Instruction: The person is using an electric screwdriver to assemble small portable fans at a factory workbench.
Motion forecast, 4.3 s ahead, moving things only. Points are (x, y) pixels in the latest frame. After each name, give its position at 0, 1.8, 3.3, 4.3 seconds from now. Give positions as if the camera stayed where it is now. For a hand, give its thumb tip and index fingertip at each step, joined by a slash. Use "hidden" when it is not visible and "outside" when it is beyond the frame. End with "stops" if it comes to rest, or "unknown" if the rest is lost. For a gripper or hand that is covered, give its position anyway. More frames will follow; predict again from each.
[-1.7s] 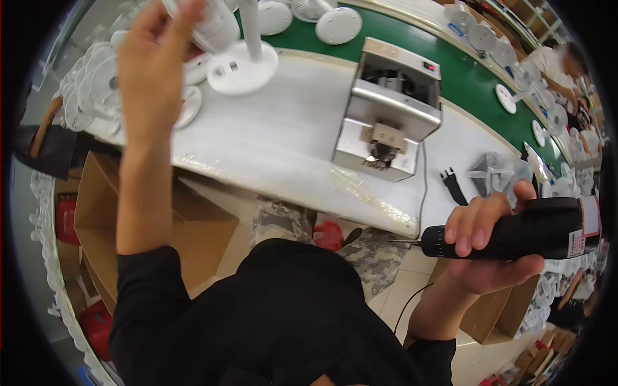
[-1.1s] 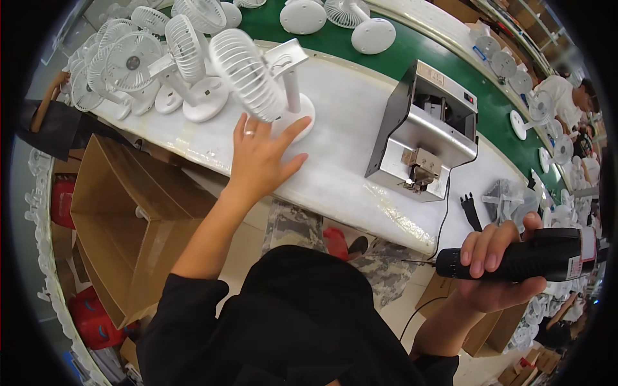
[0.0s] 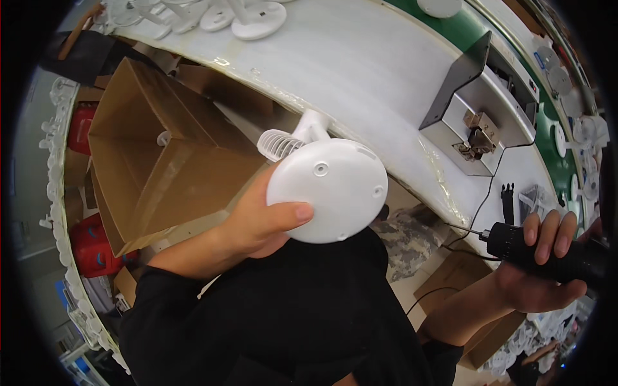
black electric screwdriver: (550, 255) (494, 204) (519, 195) (516, 219)
small white portable fan: (319, 179) hidden hidden (389, 206)
right hand: (577, 301)/(595, 201) (509, 253)/(528, 167) (568, 231)/(560, 131) (531, 291)/(581, 138)

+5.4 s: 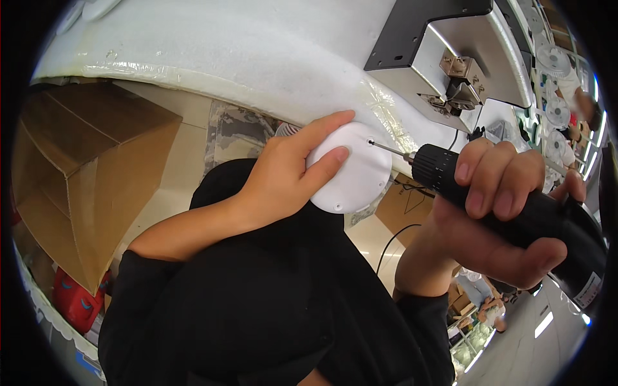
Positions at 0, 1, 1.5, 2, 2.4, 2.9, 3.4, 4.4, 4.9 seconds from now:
black electric screwdriver: (512, 210) (531, 238) (548, 166) (516, 198) (516, 174) (503, 132) (503, 128) (506, 135) (506, 135)
small white portable fan: (347, 167) (340, 166) (336, 163) (351, 165) (356, 164) (348, 150) (266, 177) (316, 198) (308, 183)
left hand: (336, 158)/(342, 125) (326, 182)/(327, 129) (324, 169)/(326, 114) (339, 171)/(341, 119) (341, 168)/(347, 119) (337, 151)/(341, 108) (202, 113)/(252, 88) (286, 176)/(283, 197) (291, 137)/(298, 146)

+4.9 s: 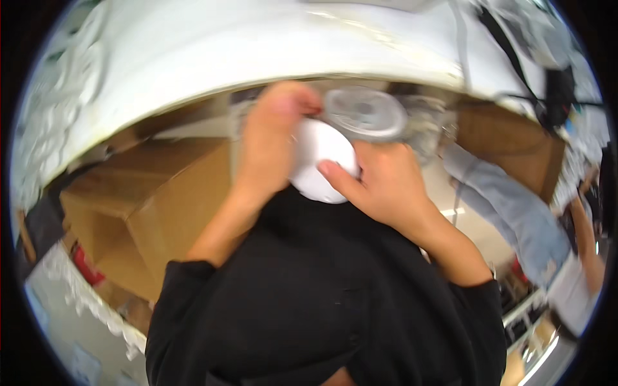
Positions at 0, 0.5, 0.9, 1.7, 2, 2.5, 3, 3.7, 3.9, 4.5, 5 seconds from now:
small white portable fan: (338, 145) (372, 149) (406, 154) (415, 133) (454, 117) (452, 132) (403, 127) (402, 133) (375, 138) (290, 267) hidden
left hand: (290, 103)/(310, 110) (300, 122)/(320, 160) (363, 121)/(368, 154) (347, 108)/(354, 141) (422, 104)/(414, 114) (394, 103)/(414, 137) (369, 90)/(380, 116) (444, 166)/(454, 154) (416, 192)/(391, 140) (234, 338)/(146, 194) unknown
right hand: (331, 169)/(361, 171) (335, 205)/(361, 194) (368, 196)/(385, 187) (382, 178)/(396, 170) (427, 157)/(427, 152) (437, 173)/(455, 165) (398, 163)/(413, 156) (452, 192)/(429, 169) (420, 186)/(398, 165) (473, 158)/(466, 146) unknown

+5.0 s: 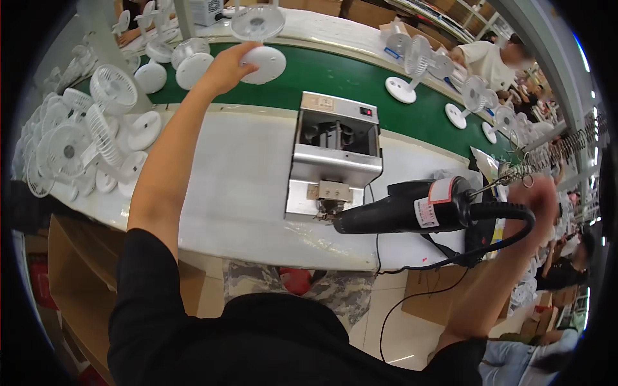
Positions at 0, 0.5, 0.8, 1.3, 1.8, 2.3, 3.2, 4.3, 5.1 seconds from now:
black electric screwdriver: (410, 209) (410, 209) (410, 209) (410, 209) (410, 209) (393, 216) (386, 214) (352, 254) (373, 275)
small white portable fan: (261, 48) (249, 64) (249, 64) (249, 64) hidden hidden hidden hidden hidden
small white portable fan: (411, 74) (412, 72) (414, 77) (531, 279) (308, 329) (293, 277) (295, 273) (297, 272) (292, 275)
left hand: (249, 70)/(257, 49) (194, 215)/(193, 192) (175, 257)/(171, 237) (249, 308)/(264, 296) (274, 329)/(288, 301) (279, 290)/(279, 279) (279, 279)/(284, 280) stops
right hand: (540, 187)/(529, 193) (429, 64)/(426, 52) (447, 81)/(447, 70) (551, 284)/(559, 265) (385, 327)/(384, 309) (389, 209)/(398, 154) (457, 212)/(427, 155) (400, 266)/(360, 195) (395, 303)/(402, 191)

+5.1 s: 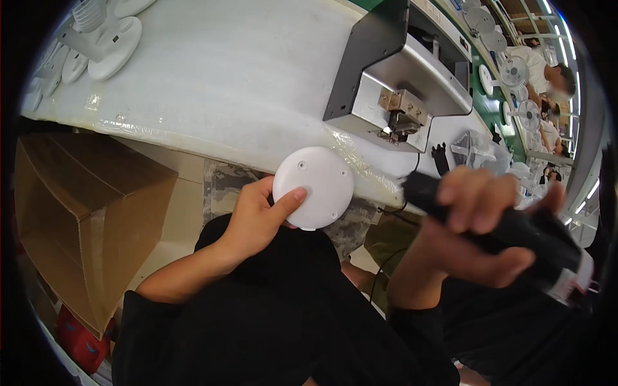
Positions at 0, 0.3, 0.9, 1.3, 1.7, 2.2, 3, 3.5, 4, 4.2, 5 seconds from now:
black electric screwdriver: (502, 232) (517, 196) (482, 209) (438, 196) (422, 190) (454, 165) (515, 177) (484, 207) (461, 197) (457, 187) (515, 181)
small white portable fan: (313, 188) (313, 191) (314, 190) (320, 191) (326, 189) (320, 184) (309, 196) (319, 199) (321, 200) (323, 199) (322, 208)
left hand: (302, 194)/(299, 194) (301, 196)/(298, 195) (301, 197)/(296, 196) (311, 197)/(307, 198) (316, 198)/(310, 199) (310, 187)/(311, 189) (299, 204)/(299, 197) (311, 199)/(315, 194) (316, 201)/(320, 195) (319, 200)/(325, 196) (318, 221)/(312, 199)
right hand: (519, 267)/(555, 168) (564, 237)/(577, 171) (537, 259)/(550, 158) (504, 263)/(508, 123) (448, 282)/(430, 129) (352, 204)/(360, 87) (558, 204)/(563, 142) (534, 243)/(540, 166) (491, 224)/(478, 151) (474, 217)/(457, 150) (561, 213)/(567, 151)

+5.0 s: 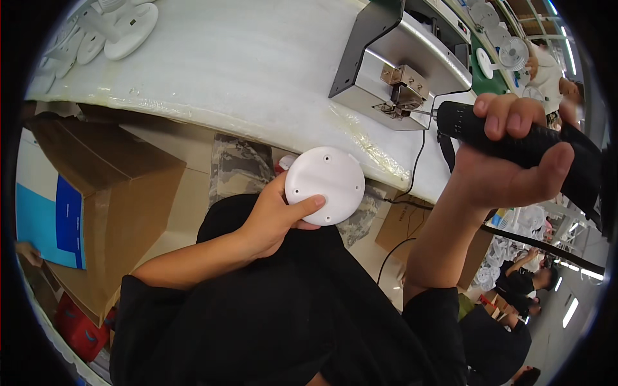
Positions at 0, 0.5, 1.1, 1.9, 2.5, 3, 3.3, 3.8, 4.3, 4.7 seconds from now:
black electric screwdriver: (517, 143) (512, 121) (503, 189) (501, 122) (472, 201) (471, 209) (472, 216) (497, 218) (500, 144) (499, 133)
small white portable fan: (324, 186) (320, 188) (323, 187) (324, 188) (328, 187) (325, 193) (328, 190) (333, 189) (291, 194) (284, 192)
left hand: (319, 197)/(315, 178) (316, 191)/(319, 182) (319, 190)/(325, 185) (318, 191)/(323, 183) (324, 192)/(331, 187) (324, 203)/(329, 194) (326, 199)/(332, 193) (329, 192)/(330, 182) (268, 182)/(285, 174) (257, 178)/(280, 171)
right hand: (568, 168)/(564, 101) (567, 144)/(550, 79) (554, 244)/(561, 164) (574, 183)/(562, 102) (517, 246)/(514, 159) (447, 241)/(464, 184) (431, 231)/(452, 182) (501, 247)/(504, 144) (508, 132)/(508, 100) (530, 157)/(517, 92)

